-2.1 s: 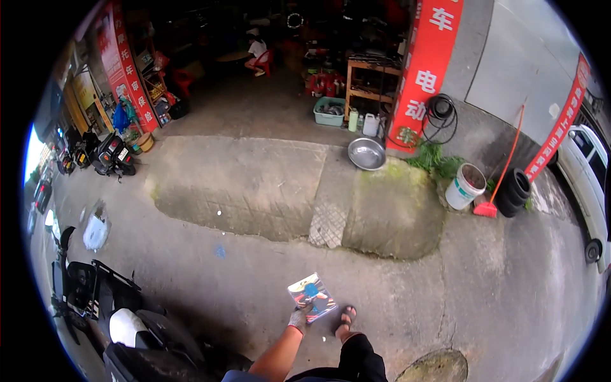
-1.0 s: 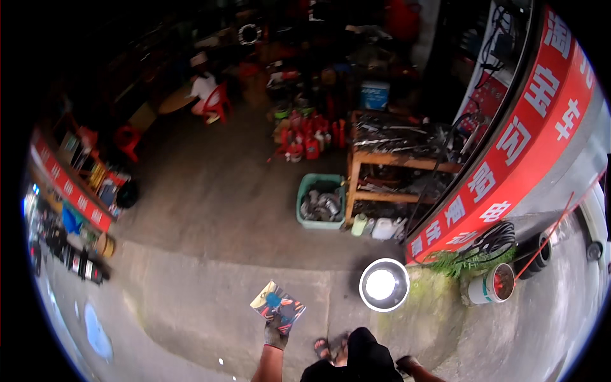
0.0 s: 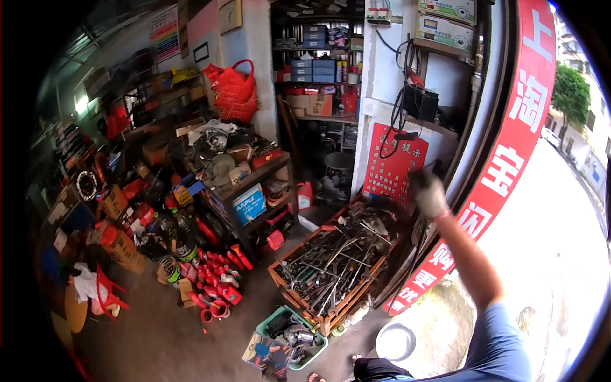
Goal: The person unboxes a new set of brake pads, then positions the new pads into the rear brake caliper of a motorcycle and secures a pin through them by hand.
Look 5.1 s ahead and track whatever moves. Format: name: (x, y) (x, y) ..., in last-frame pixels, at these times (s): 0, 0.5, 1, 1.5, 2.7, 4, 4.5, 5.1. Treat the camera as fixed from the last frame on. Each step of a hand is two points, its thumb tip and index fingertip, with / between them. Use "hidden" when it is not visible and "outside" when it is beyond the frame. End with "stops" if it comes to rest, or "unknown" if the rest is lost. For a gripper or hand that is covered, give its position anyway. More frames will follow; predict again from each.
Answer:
brake pad blister package: (266, 354) (274, 343) (273, 331) (262, 320) (275, 318) (274, 314) (278, 317) (286, 318)
blue brake pad: (262, 350) (268, 340) (266, 329) (253, 315) (269, 310) (268, 309) (272, 312) (281, 314)
left hand: (267, 361)/(275, 351) (275, 351)/(283, 339) (274, 338)/(279, 328) (266, 330)/(256, 322) (277, 330)/(271, 321) (276, 328)/(269, 319) (281, 332)/(275, 322) (291, 333)/(285, 322)
right hand: (414, 180)/(411, 175) (444, 117)/(451, 113) (447, 118)/(450, 114) (439, 118)/(431, 122) (333, 352)/(335, 344) (324, 343)/(328, 339) (324, 342)/(329, 339) (324, 337)/(329, 335)

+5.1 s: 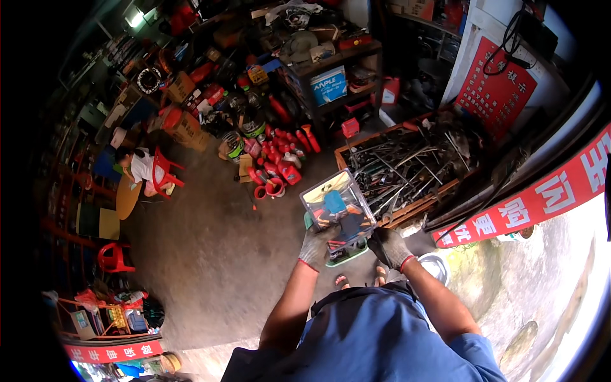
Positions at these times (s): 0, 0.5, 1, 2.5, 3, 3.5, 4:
brake pad blister package: (338, 208) (341, 216) (336, 217) (333, 220) (340, 224) stops
black-handled scissors: (373, 236) (374, 234) (367, 229) (364, 230) (367, 224) (367, 223) (367, 217)
blue brake pad: (333, 202) (335, 209) (333, 209) (332, 211) (337, 214) (337, 215) (342, 218)

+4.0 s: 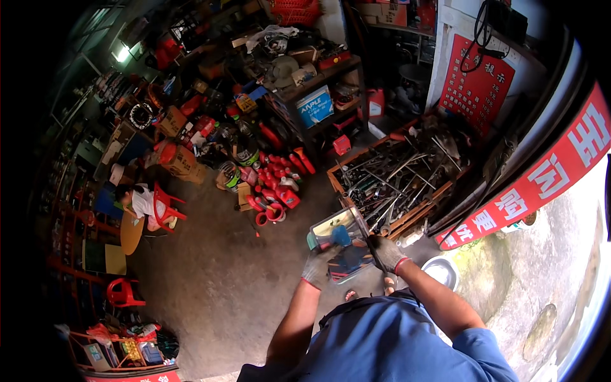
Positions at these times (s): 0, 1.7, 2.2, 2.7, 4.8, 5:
brake pad blister package: (342, 244) (337, 236) (345, 223) (355, 241) outside outside
black-handled scissors: (365, 231) (530, 13) hidden hidden hidden hidden
blue brake pad: (340, 235) hidden hidden hidden outside outside
left hand: (337, 248)/(339, 241) (322, 244)/(334, 246) (338, 227)/(337, 221) (346, 245)/(348, 237) outside outside
right hand: (365, 246)/(369, 246) (542, 23)/(542, 23) (537, 31)/(541, 32) (511, 130)/(503, 116) outside unknown

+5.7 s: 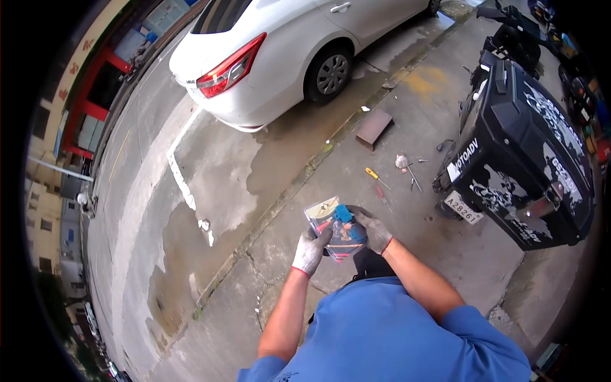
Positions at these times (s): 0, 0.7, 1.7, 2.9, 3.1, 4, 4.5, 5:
brake pad blister package: (334, 229) (346, 128) (419, 129) (387, 185) stops
blue brake pad: (342, 214) (363, 127) (395, 179) (402, 208) (399, 196) (416, 199) (421, 203) (431, 198)
black brake caliper: hidden hidden hidden (435, 204) (435, 204) (438, 196) (442, 192) (448, 188)
left hand: (330, 230)/(330, 223) (342, 117)/(345, 120) (415, 121)/(416, 124) (401, 188)/(403, 191) (397, 185)/(397, 188) (441, 184)/(443, 187) stops
right hand: (356, 213)/(344, 209) (366, 128)/(363, 130) (401, 181)/(401, 180) (405, 205)/(403, 207) (398, 195)/(397, 199) (414, 200)/(418, 204) (417, 204)/(422, 204) (427, 201)/(433, 199)

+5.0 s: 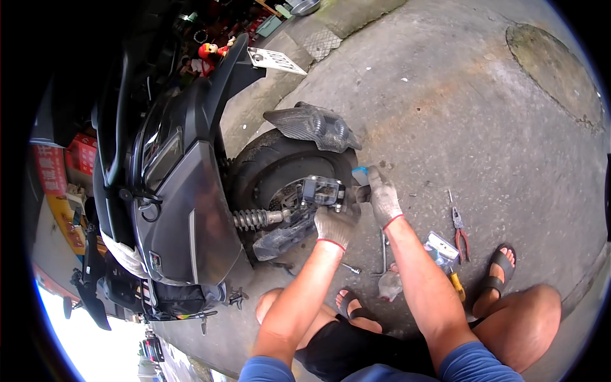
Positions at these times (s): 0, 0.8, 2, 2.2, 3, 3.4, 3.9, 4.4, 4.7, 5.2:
blue brake pad: (360, 175) (345, 178) (342, 173) (340, 174) (343, 172) (345, 169) (345, 180) (336, 177) (341, 182) (340, 173)
black brake caliper: (324, 192) (323, 188) (314, 185) (311, 184) (319, 186) (320, 181) (316, 183) (308, 184) (314, 188) (312, 179)
left hand: (325, 198)/(336, 190) (325, 195)/(339, 193) (298, 203)/(292, 198) (296, 202)/(291, 196) (290, 202)/(280, 192) (309, 195)/(295, 168) (313, 192)/(300, 166) stops
right hand: (371, 167)/(358, 176) (338, 180)/(337, 175) (331, 175)/(333, 165) (329, 175)/(331, 166) (331, 170)/(332, 167) (332, 169)/(335, 164) (334, 174)/(332, 175) (325, 174)/(327, 175) (332, 181)/(332, 182) (342, 176)/(341, 171)

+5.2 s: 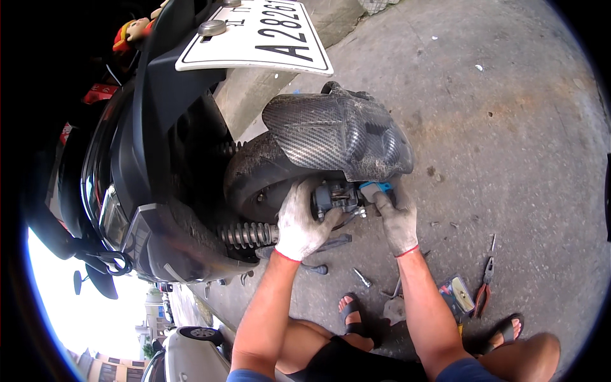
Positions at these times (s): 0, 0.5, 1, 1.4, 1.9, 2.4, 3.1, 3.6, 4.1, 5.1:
blue brake pad: (375, 190) (358, 191) (364, 189) (399, 193) (450, 188) (468, 190) (414, 205) (362, 235) (348, 252) (345, 254)
blue brake pad: hidden hidden hidden hidden hidden hidden (393, 269) (345, 254) (347, 262) (341, 260)
left hand: (331, 210)/(318, 181) (334, 213)/(324, 182) (333, 208)/(328, 180) (335, 209)/(328, 179) (389, 262)/(395, 253) (438, 303)/(443, 284) (393, 276)/(392, 263) (342, 263)/(339, 244) (330, 254)/(343, 249) (326, 250)/(343, 253)
right hand: (378, 195)/(378, 187) (367, 196)/(365, 188) (373, 195)/(373, 187) (410, 196)/(409, 187) (459, 188)/(457, 179) (477, 192)/(473, 182) (425, 206)/(420, 198) (372, 236)/(370, 228) (361, 255)/(355, 246) (349, 261)/(339, 245)

